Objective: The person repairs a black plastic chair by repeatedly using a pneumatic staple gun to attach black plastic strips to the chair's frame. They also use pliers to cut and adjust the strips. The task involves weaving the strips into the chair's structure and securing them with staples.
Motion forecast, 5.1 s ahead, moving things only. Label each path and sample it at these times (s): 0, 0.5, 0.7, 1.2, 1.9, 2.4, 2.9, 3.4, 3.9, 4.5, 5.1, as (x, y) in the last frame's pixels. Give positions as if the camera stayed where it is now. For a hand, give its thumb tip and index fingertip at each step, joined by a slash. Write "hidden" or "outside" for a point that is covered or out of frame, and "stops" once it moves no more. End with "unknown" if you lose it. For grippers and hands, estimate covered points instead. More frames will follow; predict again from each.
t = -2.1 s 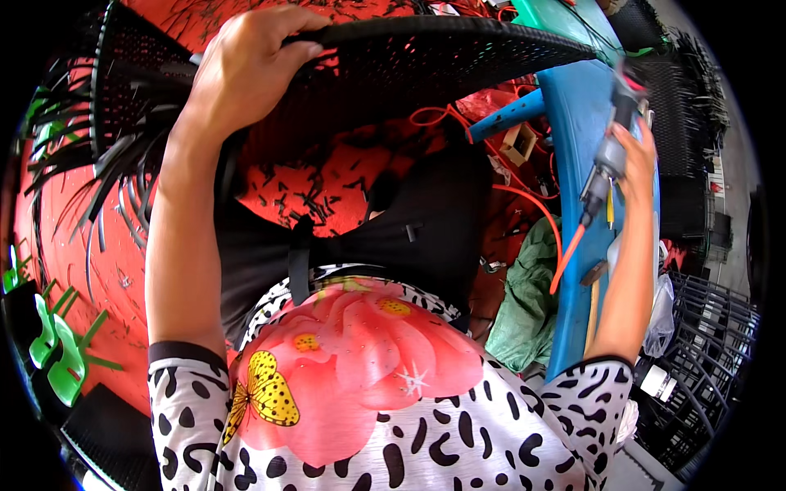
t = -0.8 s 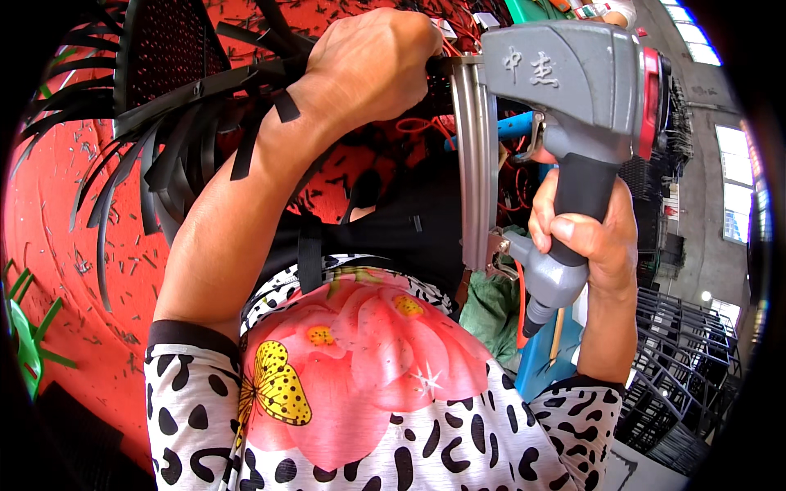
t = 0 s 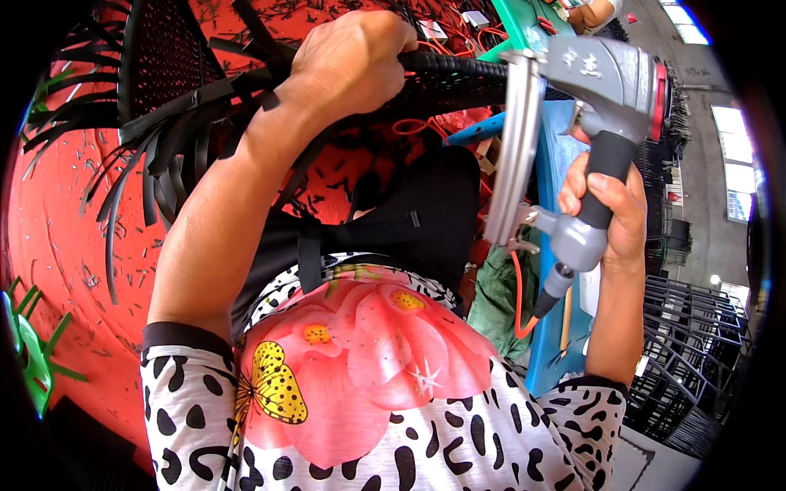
black woven plastic chair: (264, 86) (414, 83) (398, 82) (385, 74) (346, 72) (239, 76) (393, 75) (375, 82) (356, 86) (359, 101) (352, 109)
gray pneumatic staple gun: (596, 141) (578, 163) (577, 160) (571, 153) stops
yellow-handled pliers: (591, 199) (591, 199) (591, 199) (582, 200) (608, 115) (474, 56) (592, 107) (588, 206) stops
wooden-handled hammer: (566, 319) (566, 319) (566, 319) (566, 319) (566, 319) (566, 319) (566, 319) (566, 319) (591, 293) (466, 72) (528, 77)
left hand: (385, 67)/(400, 47) (386, 46)/(375, 33) (343, 34)/(340, 12) (317, 13)/outside (360, 26)/(386, 2) (373, 47)/(400, 28) (367, 36)/(377, 11) (313, 11)/outside (368, 20)/(369, 17) (367, 22)/(380, 10) (366, 27)/(379, 17)
right hand: (596, 178)/(572, 129) (561, 163)/(579, 151) (550, 150)/(568, 144) (574, 205)/(592, 188) (598, 125)/(607, 100) (497, 96)/(490, 38) (583, 110)/(580, 104) (589, 210)/(599, 215) (572, 301)/(571, 301) (487, 128)/(486, 76) (525, 130)/(536, 74)

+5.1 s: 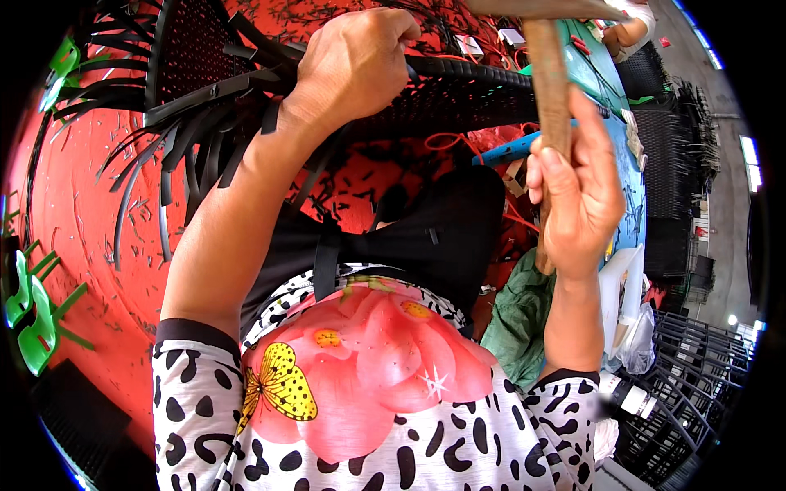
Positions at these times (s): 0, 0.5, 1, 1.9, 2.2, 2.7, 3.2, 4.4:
black woven plastic chair: (375, 123) (380, 114) (380, 126) (378, 117) (391, 111) (349, 140) (272, 120) (273, 100)
wooden-handled hammer: (551, 98) (615, 184) (490, 109) (582, 328) hidden hidden hidden hidden
black plastic strip: hidden hidden hidden (408, 68) (416, 52) (449, 70) (481, 75) (416, 46)
left hand: (390, 43)/(403, 33) (394, 40)/(402, 32) (394, 44)/(408, 32) (425, 23)/(410, 25) (437, 12)/(416, 24) (398, 73)/(405, 59) (408, 81)/(409, 64) (395, 84)/(425, 59)
right hand: (541, 152)/(554, 95) (608, 212)/(624, 174) (499, 162)/(509, 111) (580, 326)/(592, 317) (507, 155)/(520, 119) (452, 79)/(454, 84) (479, 80)/(480, 103) (425, 50)/(395, 34)

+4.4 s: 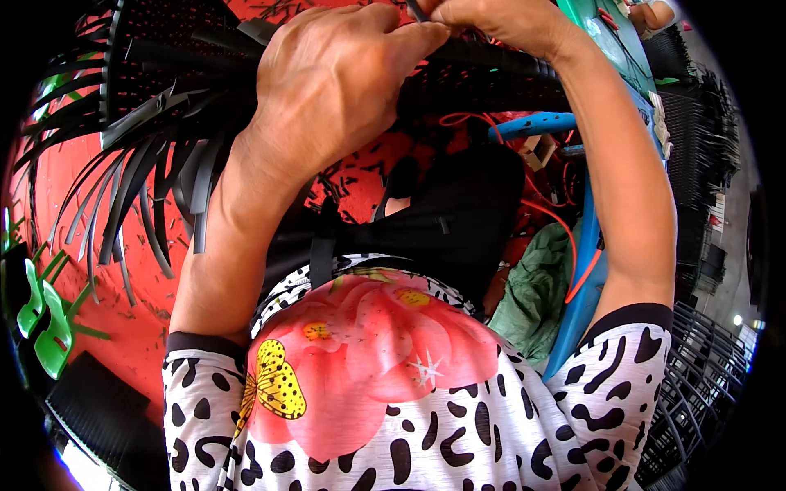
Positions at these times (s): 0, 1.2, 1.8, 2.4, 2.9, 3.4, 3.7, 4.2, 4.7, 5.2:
black woven plastic chair: (246, 92) (245, 95) (246, 111) (259, 115) (408, 114) (429, 57) (401, 62) (268, 79) (237, 82) (239, 101)
gray pneumatic staple gun: (625, 177) (625, 177) (625, 177) (625, 177) (625, 177) (625, 177) (617, 159) (622, 155) (651, 158) (602, 163)
black plastic strip: (419, 12) (431, 56) (422, 57) (437, 71) hidden hidden hidden hidden hidden hidden
left hand: (391, 61)/(430, 30) (382, 71)/(422, 40) (393, 66)/(408, 33) (421, 93)/(427, 54) (406, 83)/(412, 53) (383, 23)/outside (382, 45)/(397, 15) (414, 51)/(429, 24) (405, 53)/(428, 25) (412, 59)/(438, 34)
right hand: (431, 17)/outside (435, 54)/(435, 33) (433, 63)/(439, 56) (438, 69)/(437, 67) (528, 101)/(553, 60) (577, 53)/(607, 35) (601, 148)/(632, 149) (611, 153)/(616, 162) (631, 233)/(623, 208) (590, 261)/(582, 236)

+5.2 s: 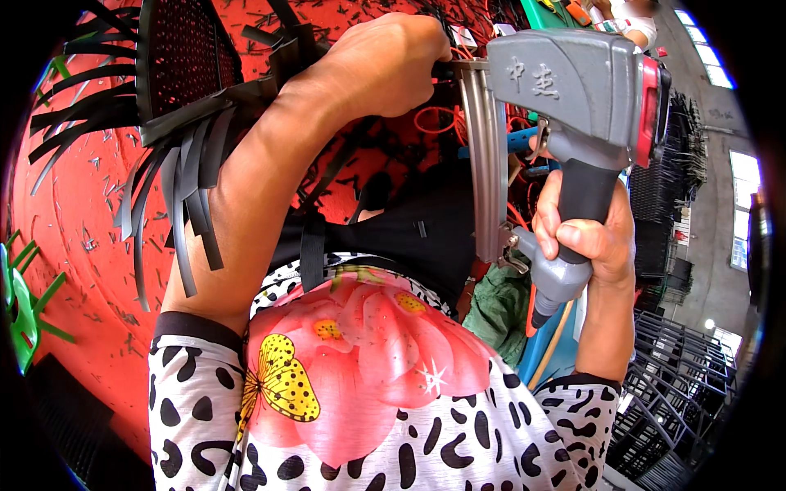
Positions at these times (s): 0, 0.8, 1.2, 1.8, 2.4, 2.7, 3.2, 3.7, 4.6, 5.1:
black woven plastic chair: (252, 92) (253, 94) (255, 89) (416, 96) (413, 97) (415, 86) (401, 87) (393, 104) (256, 98) (259, 88)
gray pneumatic staple gun: (567, 153) (566, 140) (593, 170) (582, 221) (587, 200) stops
yellow-handled pliers: (596, 232) (596, 232) (596, 232) (596, 232) (596, 232) (601, 222) (613, 197) (629, 154) (486, 96) (480, 92)
left hand: (412, 74)/(435, 55) (424, 72)/(447, 74) (420, 81)/(440, 72) (386, 57)/(402, 28) (353, 38)/(359, 19) (356, 52)/(362, 28) (369, 76)/(399, 34) (374, 79)/(409, 41) (405, 84)/(421, 61) (418, 82)/(424, 70)
right hand: (563, 231)/(554, 216) (575, 212)/(542, 164) (587, 208)/(572, 176) (569, 224)/(588, 206) (608, 197)/(614, 217) (591, 197)/(602, 218) (595, 220)/(605, 229) (625, 179)/(643, 133) (536, 132)/(492, 67) (515, 119)/(477, 52)

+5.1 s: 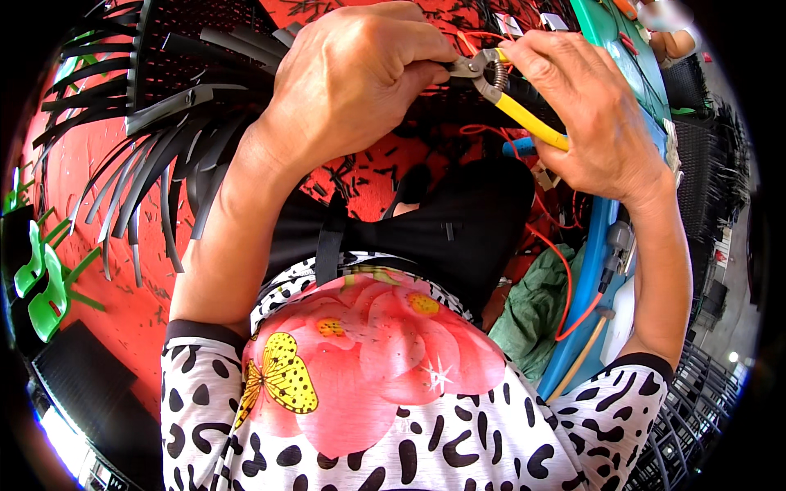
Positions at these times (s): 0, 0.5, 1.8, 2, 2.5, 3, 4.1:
black woven plastic chair: (252, 92) (254, 91) (389, 91) (375, 97) (360, 106) (362, 110) (344, 109)
yellow-handled pliers: (504, 88) (517, 94) (647, 254) stops
wooden-handled hammer: (585, 349) (585, 349) (583, 351) (596, 349) (580, 142) (497, 113) hidden
left hand: (433, 75)/(438, 61) (422, 70)/(446, 41) (411, 26)/(417, 7) (404, 8)/outside (395, 5)/outside (398, 11)/(420, 5) outside
right hand: (554, 121)/(504, 39) (561, 112)/(523, 56) (583, 346)/(589, 346) (599, 341)/(611, 334) (567, 204)/(602, 131) (522, 167)/(532, 103) (431, 107)/(445, 68)

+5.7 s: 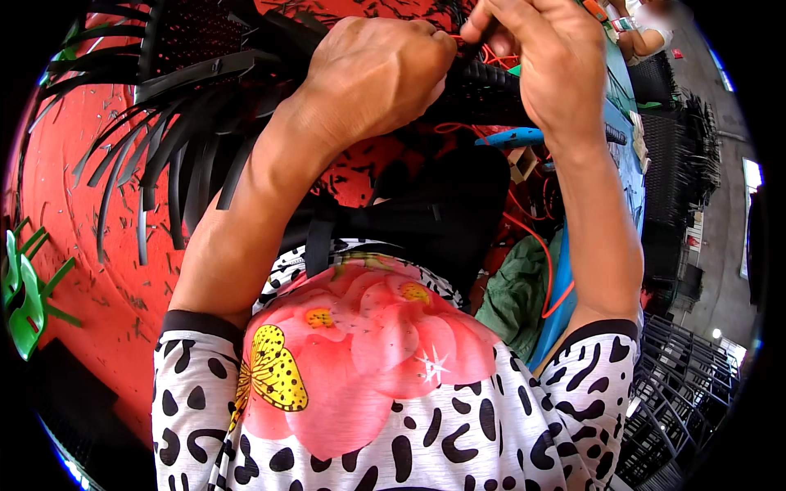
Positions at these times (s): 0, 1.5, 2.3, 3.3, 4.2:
black woven plastic chair: (270, 86) (417, 92) (275, 52) (261, 72) (294, 57)
black plastic strip: (467, 49) (427, 16) (435, 35) (441, 60) (456, 38)
left hand: (434, 76)/(434, 51) (423, 65)/(432, 43) (395, 63)/(445, 45) (399, 63)/(427, 42) (444, 65)/(457, 33)
right hand: outside/(493, 19) (433, 19)/(405, 5) (434, 51)/(415, 48) (449, 66)/(462, 60) (453, 49)/(458, 47)

